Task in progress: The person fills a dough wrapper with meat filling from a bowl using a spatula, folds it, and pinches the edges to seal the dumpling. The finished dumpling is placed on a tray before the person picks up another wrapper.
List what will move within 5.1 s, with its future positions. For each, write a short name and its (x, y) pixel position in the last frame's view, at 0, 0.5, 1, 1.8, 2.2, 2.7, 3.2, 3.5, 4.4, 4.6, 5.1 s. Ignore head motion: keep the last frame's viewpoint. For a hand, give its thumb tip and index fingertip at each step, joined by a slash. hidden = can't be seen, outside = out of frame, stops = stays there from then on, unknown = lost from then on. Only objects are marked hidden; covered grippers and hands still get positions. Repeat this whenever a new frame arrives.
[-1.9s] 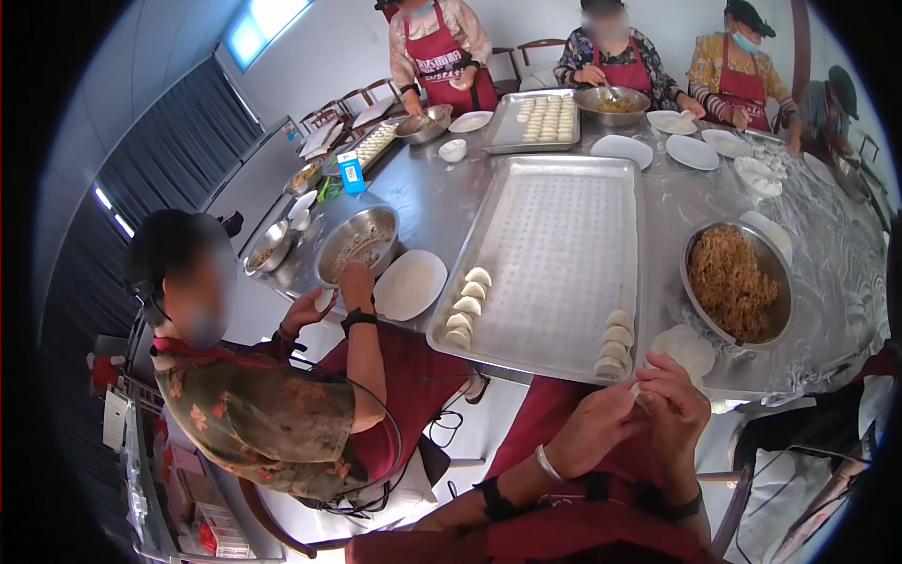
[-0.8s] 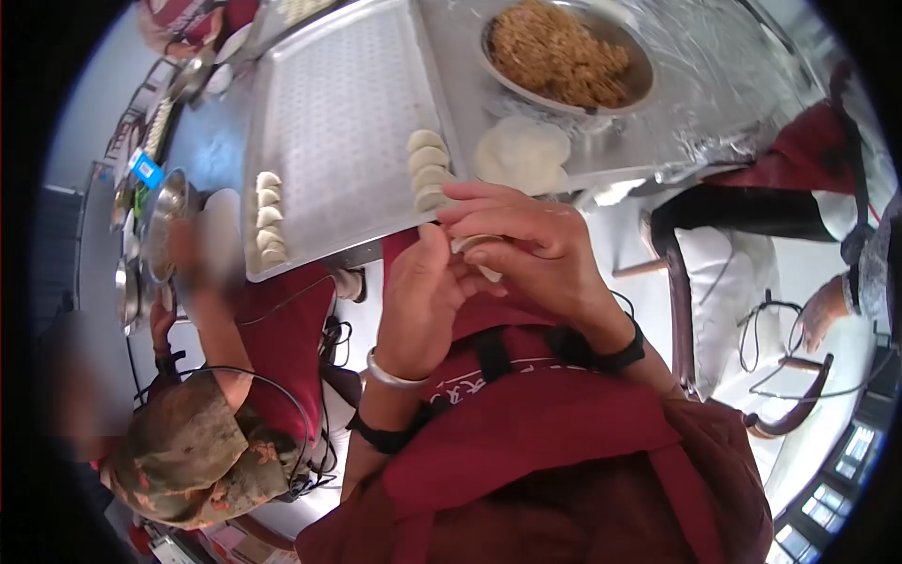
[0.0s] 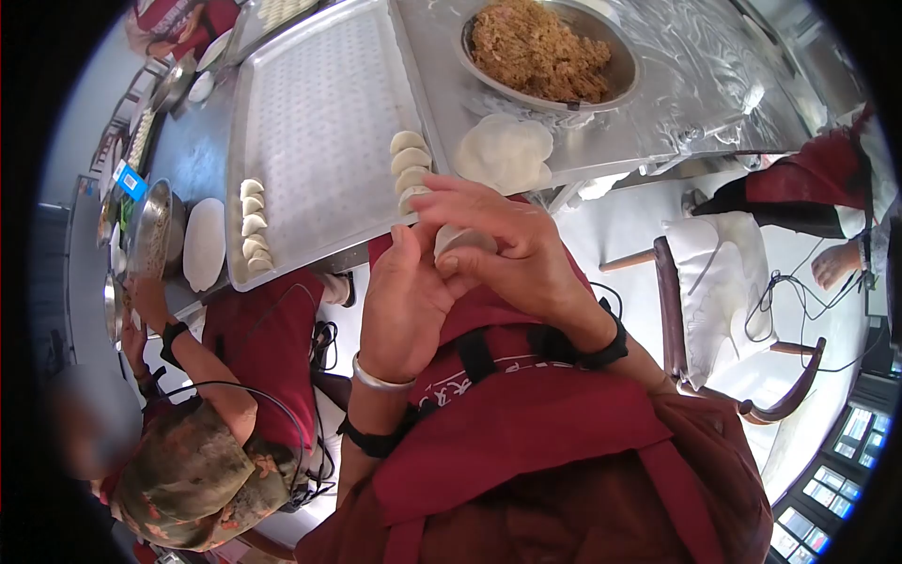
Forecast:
white crescent dumpling: (462, 243) (451, 226) (424, 174) (396, 125) (400, 121) stops
left hand: (386, 225)/(460, 210) (391, 202)/(449, 189) (412, 167)/(434, 146) (396, 125)/(399, 114) (402, 122)/(402, 108) (399, 107)/(403, 91) (462, 168)/(469, 158) (462, 169)/(471, 163) (482, 115)/(489, 123) (475, 103)/(473, 106) (501, 135)/(508, 125)
right hand: (445, 256)/(431, 235) (441, 238)/(433, 195) (460, 211)/(461, 163) (541, 185)/(539, 160) (547, 178)/(542, 159) (541, 170)/(544, 153) (492, 161)/(493, 141) (496, 133)/(497, 126) (520, 141)/(519, 134) (552, 158)/(550, 151) (549, 117)/(516, 123)

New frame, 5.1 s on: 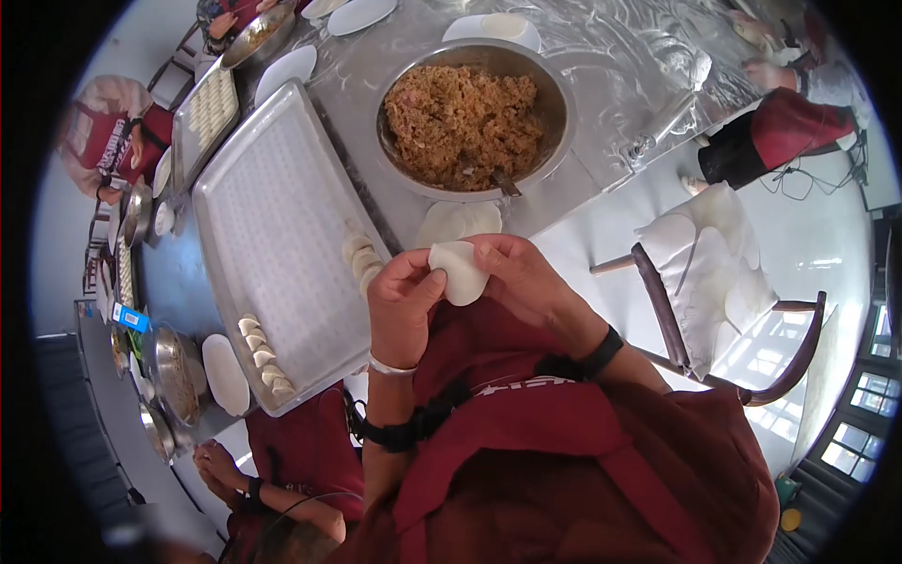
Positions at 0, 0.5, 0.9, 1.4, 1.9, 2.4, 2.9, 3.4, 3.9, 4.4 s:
round dough wrapper: (458, 271) (440, 289) (447, 293) (448, 310) (450, 310) (447, 308) (446, 298) (447, 303) (448, 297) (447, 279)
flat metal spatula: (505, 183) (505, 183) (505, 183) (505, 183) (505, 183) (505, 183) (505, 183) (505, 183) (501, 188) (496, 154)
left hand: (440, 271)/(444, 254) (392, 272)/(425, 256) (419, 283)/(434, 278) (405, 278)/(435, 286) (427, 286)/(438, 292) (411, 281)/(435, 280) (419, 283)/(431, 273) (436, 300)/(451, 283) (445, 305)/(452, 271) (437, 286)/(447, 260)
right hand: (477, 243)/(451, 249) (447, 268)/(434, 255) (451, 274)/(440, 263) (442, 286)/(431, 282) (443, 286)/(435, 278) (440, 283)/(428, 273) (450, 276)/(439, 257) (529, 202)/(532, 181) (501, 182)/(501, 171) (503, 142)/(503, 143)

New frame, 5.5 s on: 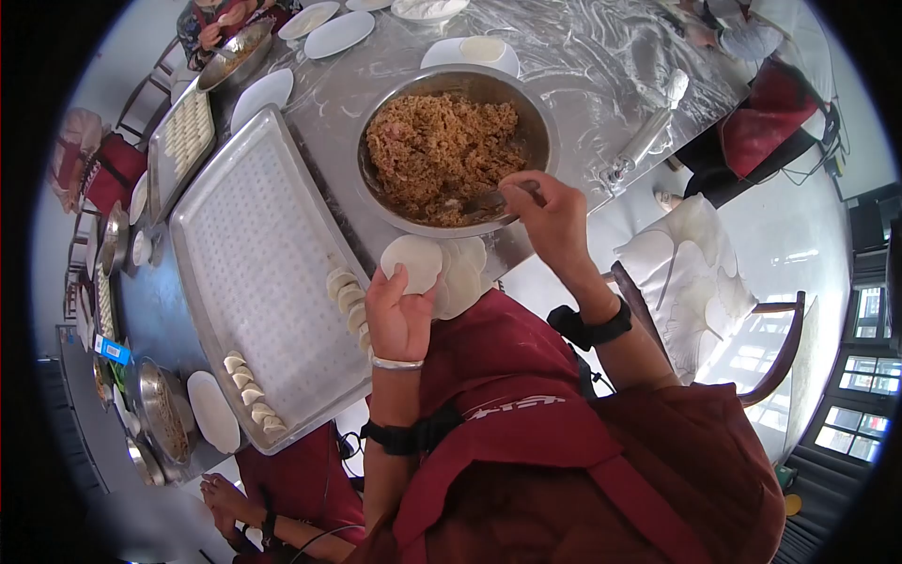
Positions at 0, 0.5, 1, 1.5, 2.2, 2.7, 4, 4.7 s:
round dough wrapper: (411, 264) (415, 257) (410, 265) (405, 273) (398, 274) (391, 252) (401, 283) (404, 279)
flat metal spatula: (496, 197) (497, 206) (501, 197) (476, 207) (460, 207) (472, 191) (474, 267) (503, 189)
right hand: (509, 190)/(505, 185) (519, 195)/(515, 194) (538, 188)/(531, 185) (505, 198)/(500, 191) (499, 227)/(485, 209) (514, 239)/(504, 216) (522, 250)/(508, 246) (532, 182)/(528, 178)

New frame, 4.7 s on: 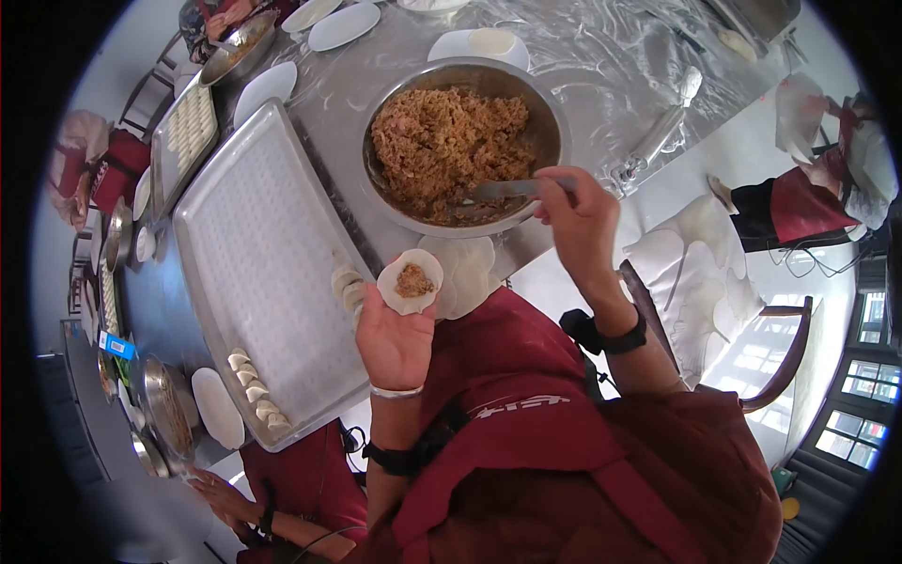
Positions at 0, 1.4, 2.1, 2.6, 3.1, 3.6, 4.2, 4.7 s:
round dough wrapper: (410, 281) (381, 246) (384, 261) (382, 255) (380, 248) (393, 267) (389, 282) (396, 289)
flat metal spatula: (513, 189) (449, 170) (433, 210) (433, 207) (446, 238) (462, 238) (473, 240) (470, 248)
dollop of meat filling: (413, 281) (382, 244) (385, 260) (382, 256) (377, 250) (389, 269) (389, 284) (392, 294)
left hand: (361, 287)/(395, 260) (342, 248)/(365, 228) (342, 264)/(368, 244) unknown
right hand: (544, 183)/(540, 178) (492, 150)/(482, 154) (458, 213)/(448, 204) (465, 223)/(448, 210) (497, 249)/(487, 233) (511, 219)/(496, 216) (524, 219)/(508, 215) (518, 225)/(506, 221)

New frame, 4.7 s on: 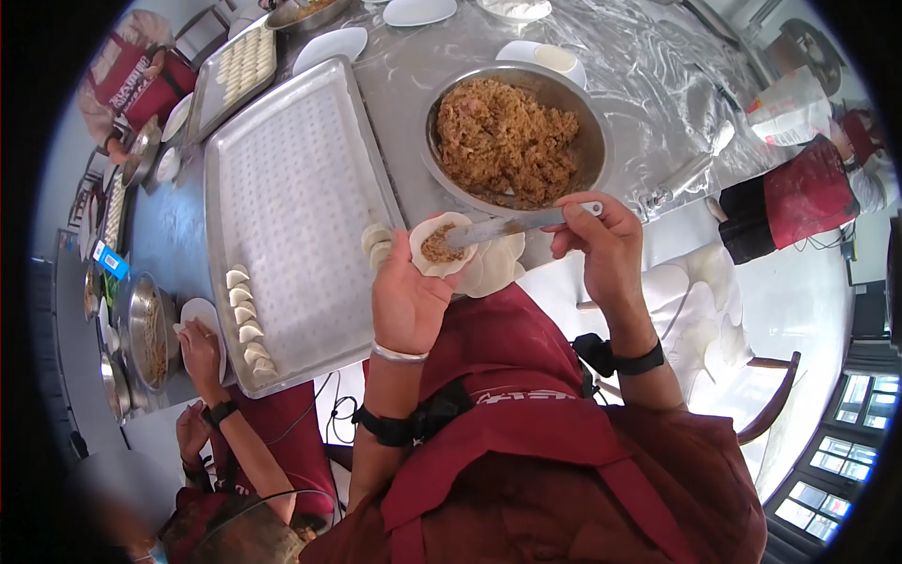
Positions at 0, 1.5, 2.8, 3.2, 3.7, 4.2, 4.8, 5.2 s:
round dough wrapper: (443, 244) (450, 256) (413, 253) (410, 281) (422, 312) (434, 315) (420, 337) (407, 331)
flat metal spatula: (519, 223) (565, 197) stops
dollop of meat filling: (441, 245) (450, 255) (417, 244) hidden hidden hidden hidden hidden
left hand: (390, 232)/(437, 217) (406, 245)/(442, 225) (402, 267)/(399, 233) (402, 293)/(398, 256) (411, 316)/(402, 281) (421, 321)/(415, 285) (419, 339)/(413, 287) (404, 345)/(401, 299)
right hand: (571, 208)/(559, 204) (478, 278)/(468, 259) (431, 258)/(433, 235) (432, 280)/(427, 255) (431, 314)/(429, 299) (434, 323)/(427, 298) (433, 333)/(422, 318) (423, 336)/(417, 322)

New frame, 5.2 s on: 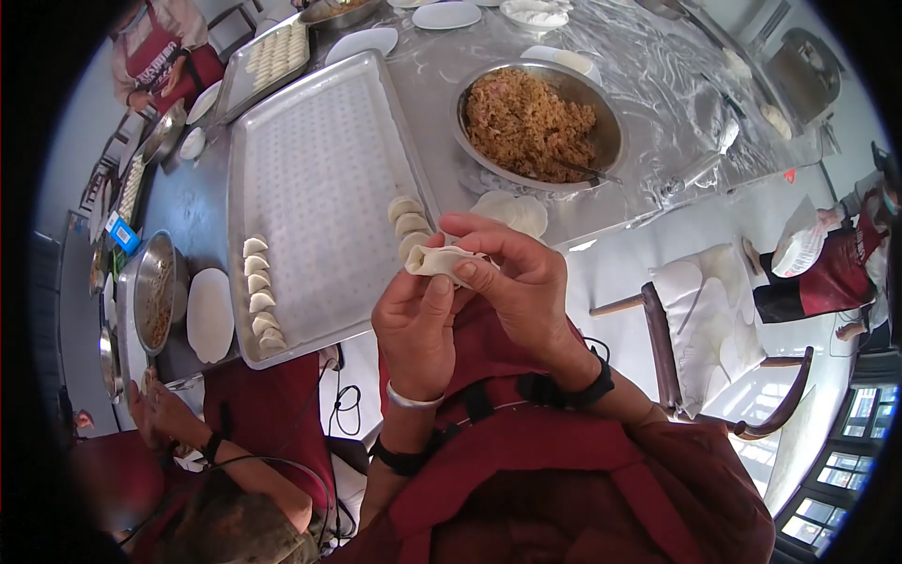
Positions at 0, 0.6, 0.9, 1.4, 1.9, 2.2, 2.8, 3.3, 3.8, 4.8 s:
round dough wrapper: (443, 261) (455, 273) (455, 281) (465, 300) (467, 288) (470, 300) (478, 315) (469, 301) (446, 299) (449, 287)
left hand: (438, 273)/(436, 235) (455, 286)/(447, 244) (465, 292)/(450, 246) (471, 295)/(451, 243) (465, 292)/(453, 247) (464, 297)/(452, 253) (476, 300)/(451, 248) (470, 302)/(448, 250) (463, 300)/(447, 257) (423, 281)/(443, 239)
right hand: (459, 263)/(454, 250) (462, 283)/(457, 253) (465, 289)/(462, 273) (463, 298)/(460, 282) (464, 286)/(462, 259) (463, 289)/(467, 278) (462, 304)/(462, 289) (455, 309)/(449, 285) (451, 321)/(437, 281) (440, 283)/(431, 237)

